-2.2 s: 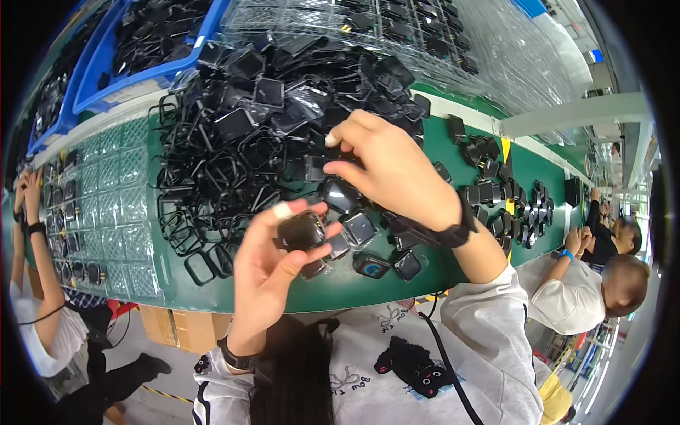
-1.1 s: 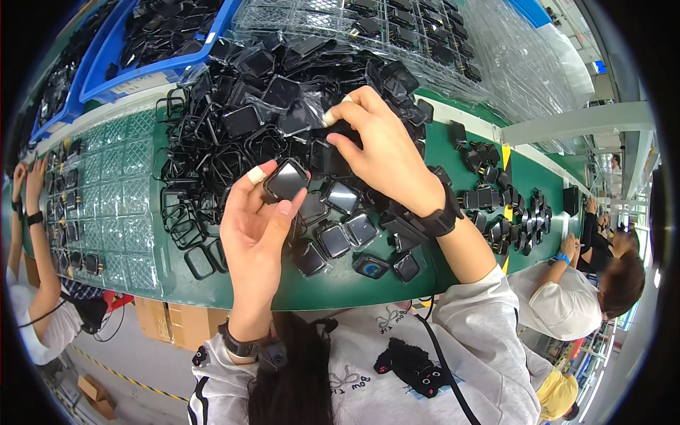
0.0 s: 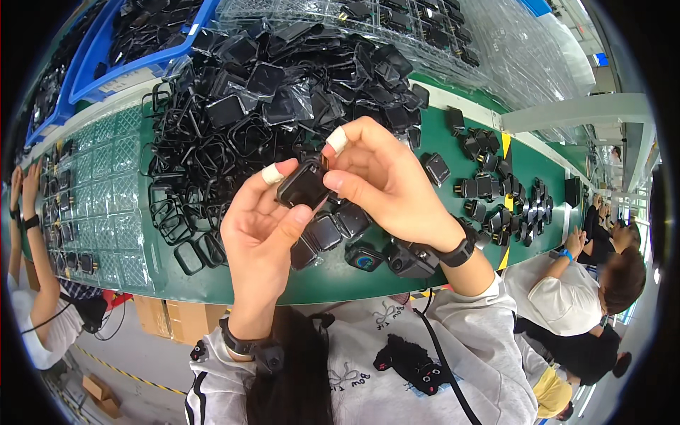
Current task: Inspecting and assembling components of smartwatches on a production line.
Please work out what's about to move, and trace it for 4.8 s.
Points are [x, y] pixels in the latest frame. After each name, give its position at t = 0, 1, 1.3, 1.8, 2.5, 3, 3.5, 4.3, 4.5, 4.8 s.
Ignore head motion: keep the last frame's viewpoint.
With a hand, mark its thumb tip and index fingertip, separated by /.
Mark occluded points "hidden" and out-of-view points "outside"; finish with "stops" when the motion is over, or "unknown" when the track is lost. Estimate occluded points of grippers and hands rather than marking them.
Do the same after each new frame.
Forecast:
black smartwatch body with colorful ring display: [302, 187] [265, 173] [257, 182] [281, 193] [317, 222] [327, 230] [338, 238] [365, 228] [394, 213] [458, 170]
dark translucent watch screen cover: [310, 166] [298, 182] [299, 205] [317, 225] [316, 222] [327, 232] [338, 240] [365, 228] [394, 213] [458, 170]
left hand: [306, 207]/[290, 160] [286, 200]/[243, 150] [275, 212]/[236, 155] [291, 222]/[262, 159] [329, 248]/[312, 183] [322, 237]/[313, 208] [342, 259]/[324, 225] [352, 226]/[347, 230] [389, 219]/[380, 209] [372, 232]/[371, 217]
right hand: [331, 179]/[334, 153] [311, 190]/[305, 141] [331, 185]/[311, 173] [340, 239]/[334, 237] [337, 219]/[333, 191] [336, 238]/[348, 214] [332, 254]/[347, 221] [376, 233]/[391, 228] [411, 213]/[421, 203] [461, 160]/[467, 150]

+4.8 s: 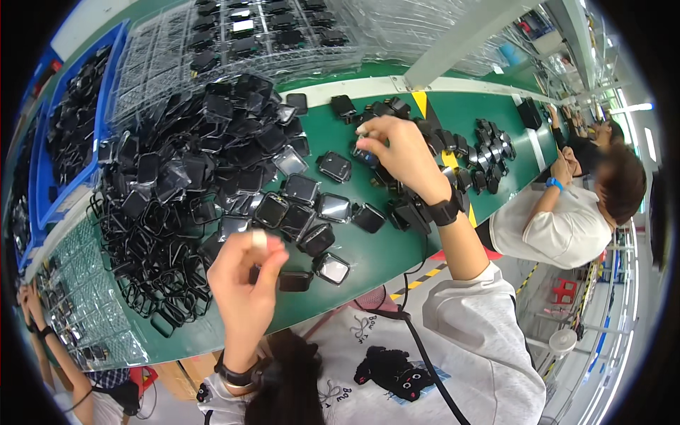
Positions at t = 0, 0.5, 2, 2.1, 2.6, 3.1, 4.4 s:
left hand: [281, 257]/[270, 245] [230, 355]/[219, 356] [235, 368]/[218, 375] [235, 368]/[217, 375] [234, 369]/[216, 377] [234, 369]/[216, 377] [228, 369]/[213, 376]
right hand: [364, 143]/[368, 131] [285, 351]/[268, 324] [245, 305]/[204, 329] [246, 305]/[205, 329] [249, 309]/[202, 332] [254, 306]/[201, 323] [252, 309]/[200, 322]

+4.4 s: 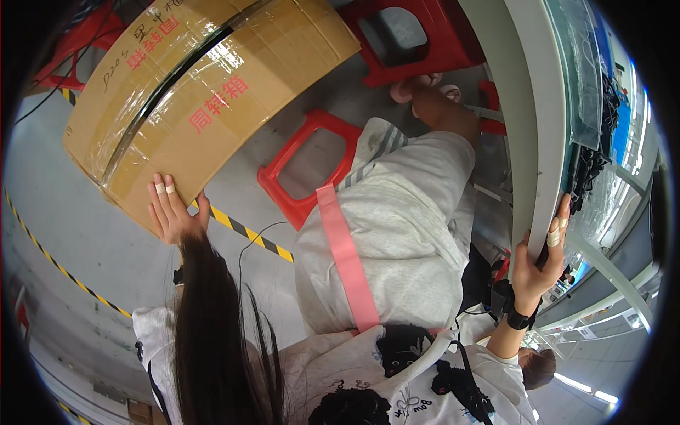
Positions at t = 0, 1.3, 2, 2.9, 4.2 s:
left hand: [195, 188]/[166, 174] [197, 188]/[168, 174] [186, 190]/[161, 171] [419, 168]/[430, 163] [408, 107]/[411, 96]
right hand: [535, 242]/[553, 209] [537, 241]/[556, 208] [510, 227]/[531, 207] unknown

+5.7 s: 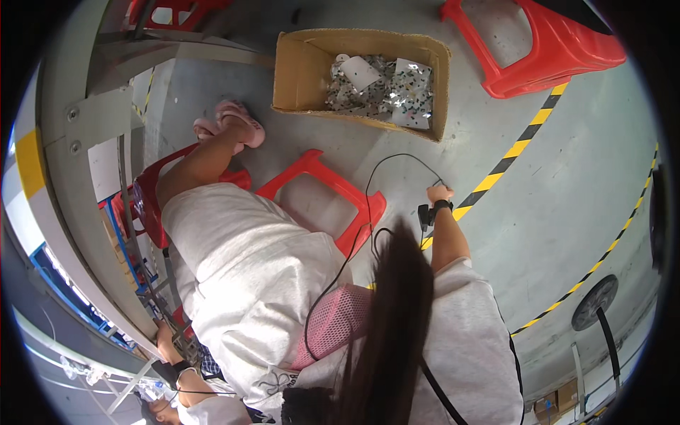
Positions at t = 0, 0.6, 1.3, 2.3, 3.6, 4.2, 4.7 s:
black plastic watch bezel frame: [439, 184] [403, 176] hidden hidden [164, 329] [148, 280] [117, 270]
left hand: [155, 319]/[151, 312] [156, 312]/[153, 306] [158, 305]/[156, 298] [218, 317]/[216, 306] [257, 330]/[250, 318] [253, 332]/[246, 319] [250, 331]/[244, 317]
right hand: [433, 186]/[435, 189] [394, 186]/[398, 189] [351, 148]/[354, 126] [114, 191]/[129, 184] [165, 378]/[146, 355] [151, 379]/[138, 347] [142, 373]/[132, 339]

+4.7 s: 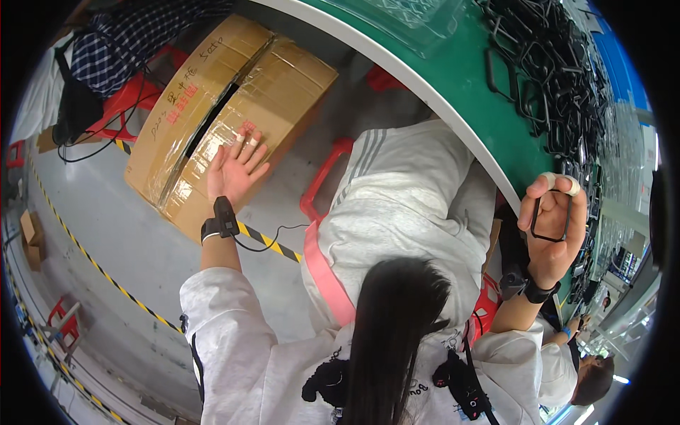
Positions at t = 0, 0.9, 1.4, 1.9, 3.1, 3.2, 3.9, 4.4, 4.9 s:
black plastic watch bezel frame: [550, 216] [556, 208] [541, 216] [535, 238] hidden hidden [621, 170] [617, 172] [608, 164]
black smartwatch body with blue display: hidden hidden hidden [623, 185] [603, 176] [604, 177] [629, 172] [626, 174] [619, 167]
right hand: [564, 259]/[557, 167] [572, 239]/[564, 163] [533, 255]/[535, 187] [520, 271]/[545, 206] [597, 183]/[602, 178] [597, 181]/[601, 171] [619, 174]/[628, 174] [617, 176]/[625, 165] [605, 174]/[616, 158]

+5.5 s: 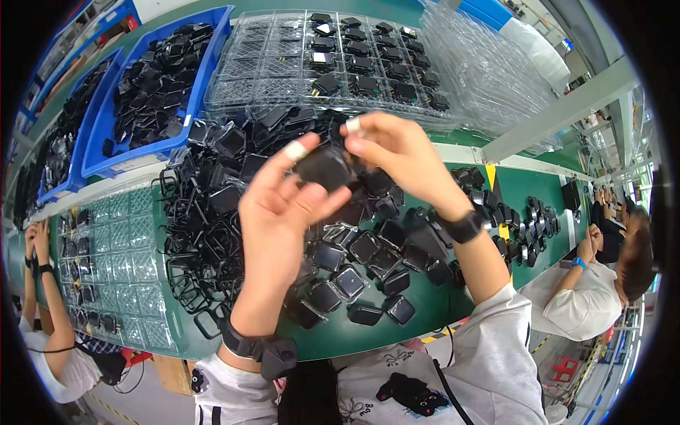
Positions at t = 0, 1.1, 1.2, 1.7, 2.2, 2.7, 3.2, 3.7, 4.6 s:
black plastic watch bezel frame: [323, 168] [321, 167] [322, 167] [359, 195] [366, 199] [362, 208] [373, 228] [361, 226] [413, 307]
black smartwatch body with blue display: [323, 168] [321, 166] [322, 167] [359, 195] [365, 199] [362, 208] [373, 229] [362, 227] [417, 315]
dark translucent watch screen cover: hidden [360, 207] [360, 206] [371, 203] [369, 201] [363, 214] [372, 231] [361, 228] [415, 308]
left hand: [324, 182]/[313, 141] [329, 193]/[302, 131] [328, 193]/[302, 131] [349, 223]/[359, 162] [354, 226]/[361, 163] [351, 220]/[348, 185] [357, 226]/[360, 209] [360, 227]/[347, 183] [373, 330]/[372, 315]
right hand: [354, 152]/[347, 135] [362, 223]/[367, 220] [365, 223]/[369, 221] [379, 200]/[378, 178] [374, 194]/[378, 176] [366, 231]/[374, 193] [368, 238]/[385, 212] [372, 232]/[374, 210] [414, 324]/[432, 295]

